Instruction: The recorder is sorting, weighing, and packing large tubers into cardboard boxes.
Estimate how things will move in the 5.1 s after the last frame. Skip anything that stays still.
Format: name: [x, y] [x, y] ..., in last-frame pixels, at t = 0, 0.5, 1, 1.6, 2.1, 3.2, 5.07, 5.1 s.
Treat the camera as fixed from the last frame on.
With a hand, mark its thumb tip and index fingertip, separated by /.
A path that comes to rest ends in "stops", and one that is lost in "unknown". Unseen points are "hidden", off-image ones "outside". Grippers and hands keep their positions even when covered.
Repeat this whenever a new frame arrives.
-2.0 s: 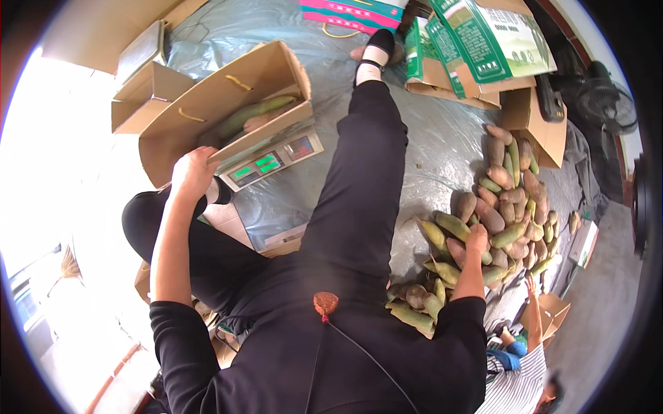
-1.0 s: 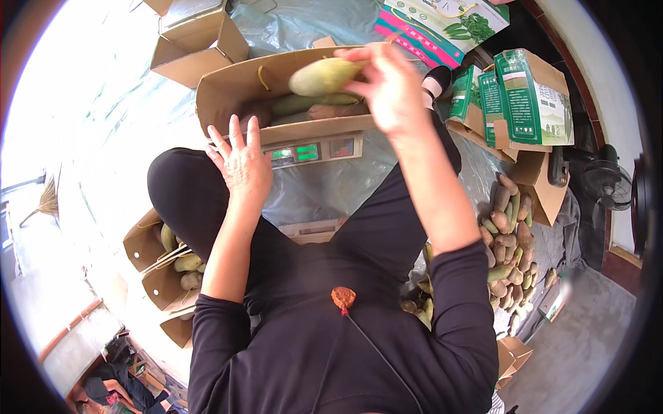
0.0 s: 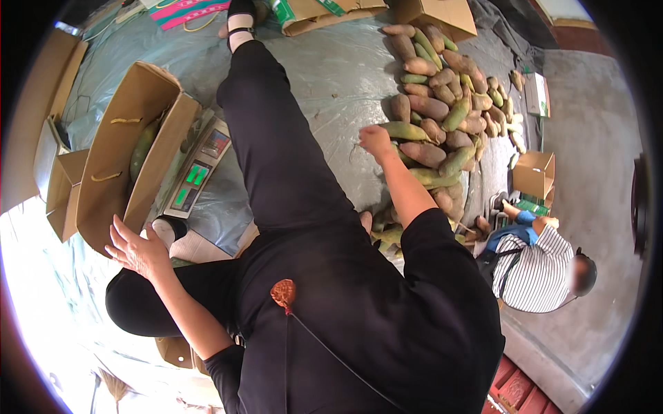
long green tuber: [456, 161] [459, 154] [455, 158] [393, 90] [133, 108] [156, 130] stops
pale green tapered tuber: [433, 178] [433, 178] [433, 178] [433, 178] [433, 178] [433, 178] [406, 174] [409, 175]
right hand: [360, 132]/[358, 132] [442, 157]/[453, 166] [434, 137]/[433, 148] [399, 117]/[396, 110] [205, 72]/[168, 57] [362, 176]/[361, 173] [411, 150]/[412, 154] [418, 146]/[419, 149]

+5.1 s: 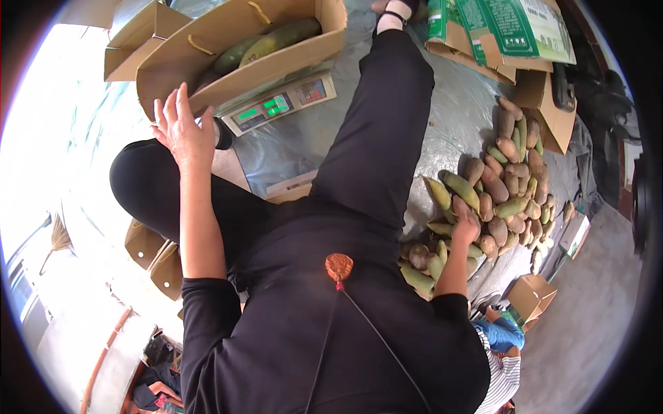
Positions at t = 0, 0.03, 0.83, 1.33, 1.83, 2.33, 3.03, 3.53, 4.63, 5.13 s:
pale green tapered tuber: [445, 230] [448, 232] outside [239, 68] stops
left hand: [207, 110]/[184, 84] [210, 109]/[188, 83] [216, 113]/[192, 86] [214, 110]/[193, 84] [213, 105]/[193, 83] [217, 106]/[198, 82] [217, 107]/[201, 82] [217, 108]/[201, 83] [142, 88]/[122, 85] [158, 91]/[145, 102]
right hand: [462, 214]/[460, 217] [471, 214]/[468, 217] outside outside/[383, 1] [437, 155]/[434, 158] [411, 182]/[404, 182] [406, 187]/[398, 186] [401, 184]/[393, 186] [434, 21]/[431, 23] [346, 3]/[371, 17]

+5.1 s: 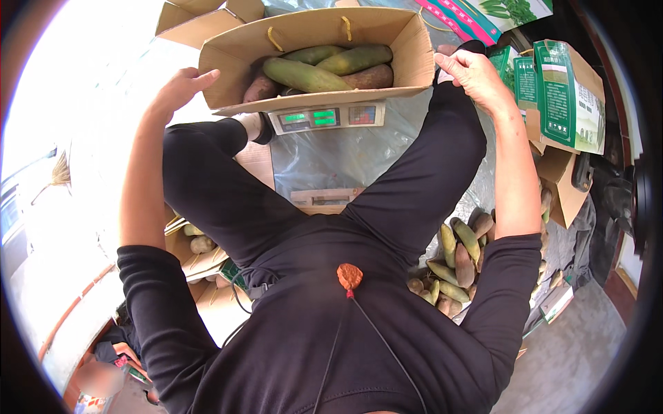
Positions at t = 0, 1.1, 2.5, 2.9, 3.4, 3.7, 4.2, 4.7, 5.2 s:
cardboard box with yellow rope handles: [317, 60] [276, 49] [173, 152] [146, 151] stops
green and white printed cardboard box: [569, 96] [569, 96] [569, 96] [569, 96] [577, 102] [573, 105] [588, 122] [577, 67] [401, 13]
left hand: [220, 71]/[198, 75] [200, 79]/[200, 86] [143, 184]/[139, 184] [146, 120]/[145, 112] [244, 103]/[249, 83] [247, 101]/[252, 83] [252, 90]/[258, 72] [251, 81]/[254, 67] [234, 80]/[236, 65]
right hand: [435, 56]/[448, 72] [401, 13]/[415, 25] [293, 61]/[302, 68] [432, 43]/[435, 46] [556, 56]/[557, 47] [554, 55]/[554, 42] [583, 98]/[583, 98] unknown

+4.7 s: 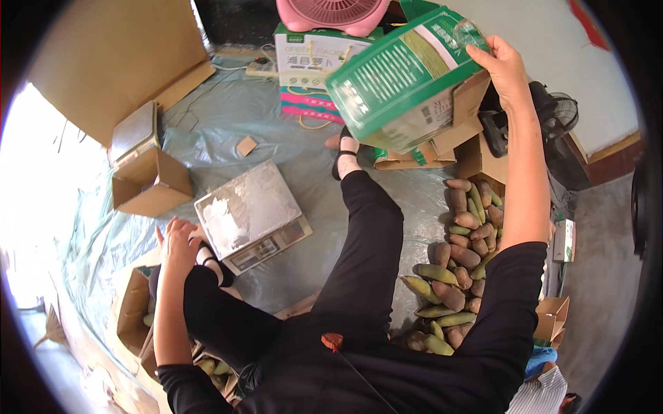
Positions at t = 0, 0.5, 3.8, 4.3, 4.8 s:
green and white printed cardboard box: [412, 81] [262, 159] [242, 200] stops
dull green tuber: hidden hidden [435, 323] [431, 193] [198, 191]
right hand: [467, 50]/[468, 47] [240, 144]/[253, 128] [430, 334]/[444, 319] [410, 210]/[433, 178] [217, 200]/[211, 178]

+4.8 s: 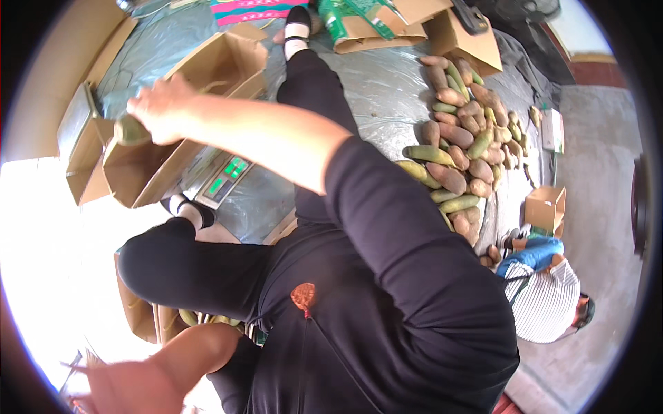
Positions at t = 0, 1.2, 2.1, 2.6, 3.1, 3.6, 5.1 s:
long dark green tuber: [427, 245] [427, 245] [395, 208] [392, 201] [402, 129] [170, 106] hidden
left hand: [62, 336]/[59, 342] [177, 164]/[168, 162] [180, 167]/[170, 166] [185, 177]/[180, 170] [181, 176]/[180, 172] [183, 174]/[180, 168] [166, 175]/[157, 170]
right hand: [155, 129]/[143, 109] [423, 140]/[425, 136] [389, 232]/[398, 233] [389, 229]/[396, 229] [416, 160]/[424, 147] [229, 91]/[218, 67] [442, 228]/[447, 210]

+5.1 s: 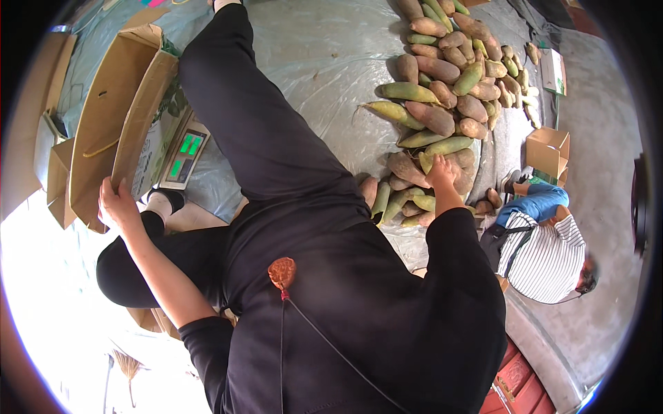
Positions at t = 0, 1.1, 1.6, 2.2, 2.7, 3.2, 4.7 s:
slender yellow-green tuber: [427, 164] [424, 155] outside hidden hidden hidden [140, 121]
brown tapered tuber: [407, 170] [407, 170] [407, 170] [407, 170] [407, 170] [407, 170] [317, 50]
left hand: [120, 181]/[111, 179] [129, 180]/[124, 177] [132, 180]/[127, 175] [129, 180]/[122, 176] [122, 181]/[112, 177] [118, 183]/[108, 181] [135, 183]/[130, 181]
right hand: [431, 174]/[436, 154] [426, 143]/[431, 125] outside [109, 115]/[98, 103] [341, 92]/[341, 88] [393, 181]/[400, 172] [378, 52]/[378, 51]

